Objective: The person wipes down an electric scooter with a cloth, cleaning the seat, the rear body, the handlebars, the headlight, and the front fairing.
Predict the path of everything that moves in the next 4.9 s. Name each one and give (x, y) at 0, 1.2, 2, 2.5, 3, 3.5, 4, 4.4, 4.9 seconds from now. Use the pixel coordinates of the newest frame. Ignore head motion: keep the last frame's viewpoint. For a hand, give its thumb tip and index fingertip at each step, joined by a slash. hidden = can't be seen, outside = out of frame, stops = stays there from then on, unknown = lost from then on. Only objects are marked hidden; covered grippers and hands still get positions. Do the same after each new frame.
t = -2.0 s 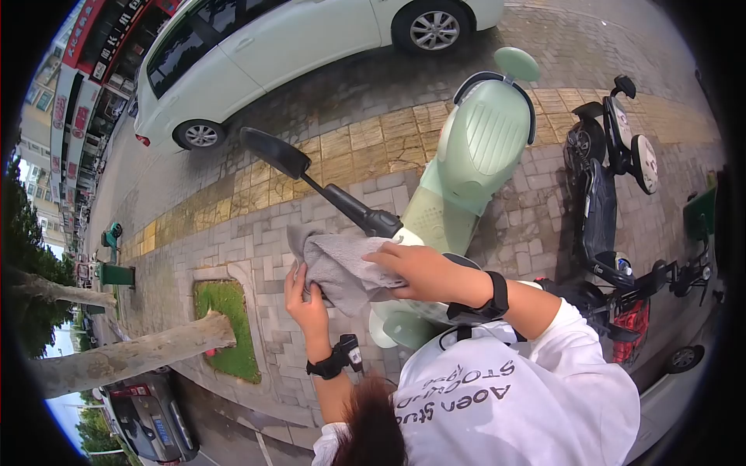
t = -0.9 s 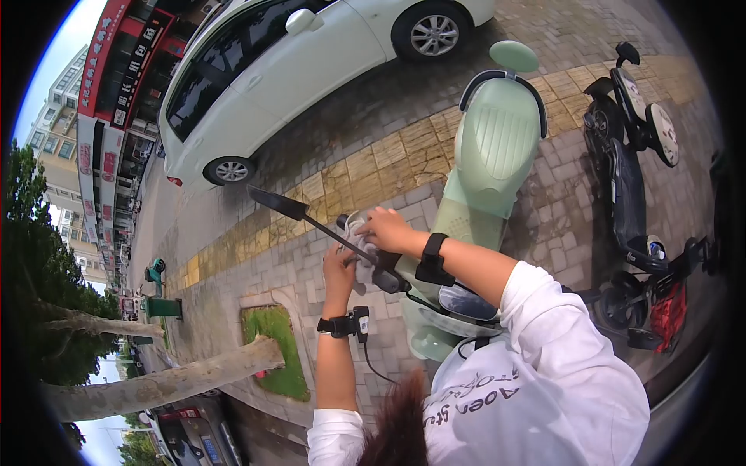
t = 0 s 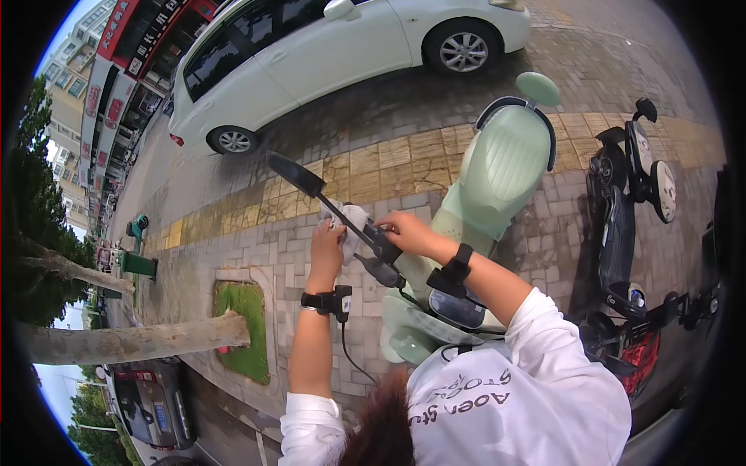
gray cleaning cloth: (352, 224) (414, 270) (440, 312) (440, 329) (460, 314) (442, 297) (466, 325) (438, 338) (426, 340)
left hand: (339, 241)/(342, 229) (428, 305)/(431, 286) (418, 320)/(426, 307) (410, 345)/(421, 336) (439, 335)/(444, 320) (425, 327)/(405, 304) (458, 349)/(447, 335) (420, 361)/(410, 346) (427, 359)/(423, 346)
right hand: (388, 235)/(376, 227) (438, 262)/(424, 249) (439, 290)/(423, 270) (446, 313)/(438, 291) (470, 334)/(466, 315) (432, 335)/(422, 326) (477, 354)/(475, 349) (447, 368)/(431, 354) (433, 362)/(428, 341)

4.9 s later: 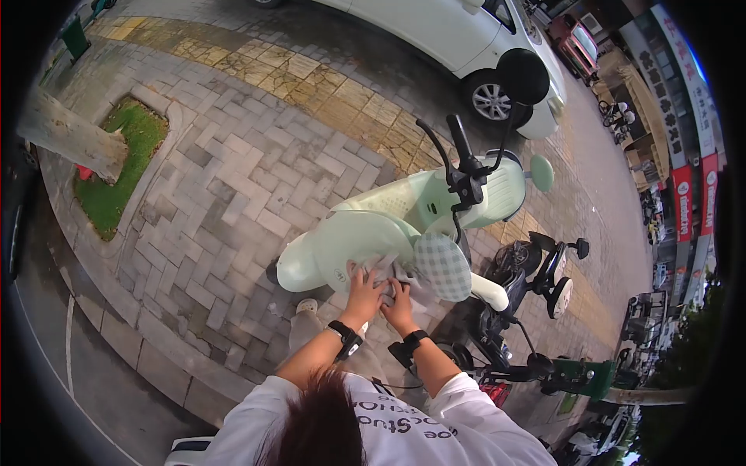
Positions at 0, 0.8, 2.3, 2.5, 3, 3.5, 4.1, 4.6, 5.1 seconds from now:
gray cleaning cloth: (390, 277) (387, 274) (358, 297) (395, 295) (391, 284) (397, 264) (400, 243) (375, 245) (387, 256)
left hand: (381, 297)/(387, 281) (366, 289)/(372, 277) (336, 293)/(350, 294) (373, 283)/(389, 285) (386, 265)/(393, 266) (401, 218)/(415, 221) (382, 226)/(396, 228) (345, 221)/(362, 225) (367, 229)/(382, 237)
right hand: (382, 303)/(392, 279) (373, 301)/(374, 278) (328, 313)/(343, 308) (363, 303)/(377, 300) (381, 272)/(387, 275) (395, 230)/(409, 226) (378, 232)/(391, 225) (349, 228)/(358, 219) (357, 247)/(367, 240)

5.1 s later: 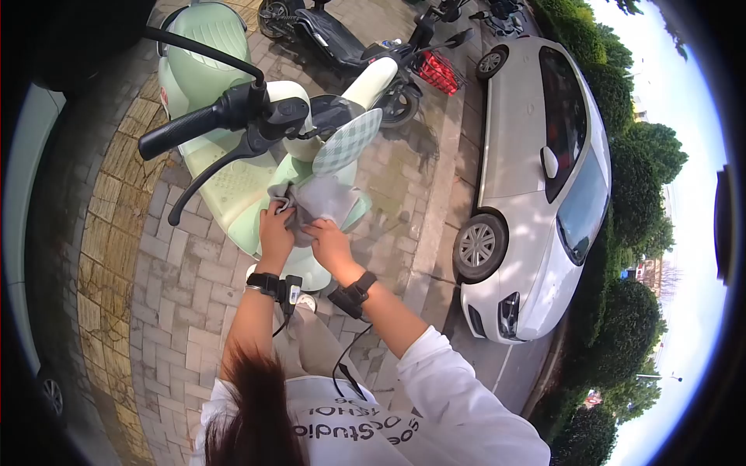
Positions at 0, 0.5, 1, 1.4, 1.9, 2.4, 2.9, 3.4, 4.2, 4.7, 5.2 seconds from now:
gray cleaning cloth: (321, 203) (375, 240) (369, 221) (364, 209) (360, 195) (351, 215) (347, 189) (332, 207) (284, 193) (291, 294) (357, 197)
left hand: (289, 230)/(296, 209) (353, 207)/(355, 199) (391, 223)/(384, 210) (395, 183)/(392, 174) (329, 216)/(346, 196) (335, 225)/(341, 201) (340, 226)/(337, 203) (323, 260)/(319, 243) (254, 226)/(259, 207) (253, 296)/(268, 283) (321, 224)/(332, 197)
right hand: (316, 242)/(305, 229) (387, 274)/(380, 249) (459, 292)/(481, 247) (432, 245)/(447, 205) (359, 229)/(362, 204) (344, 214)/(350, 196) (340, 218)/(343, 194) (333, 248)/(318, 234) (288, 213)/(278, 197) (303, 297)/(300, 282) (346, 213)/(344, 198)

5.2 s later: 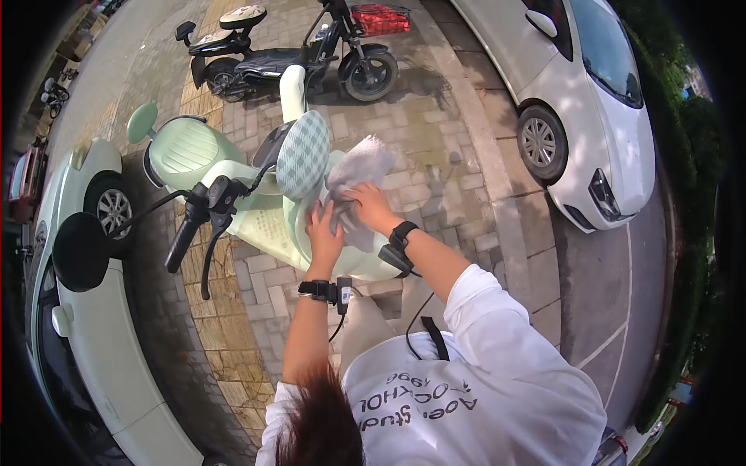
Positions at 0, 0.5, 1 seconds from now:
left hand: (337, 228)/(330, 202) (357, 221)/(331, 204) (357, 232)/(353, 206)
right hand: (354, 205)/(344, 194) (351, 209)/(338, 194) (369, 210)/(358, 199)

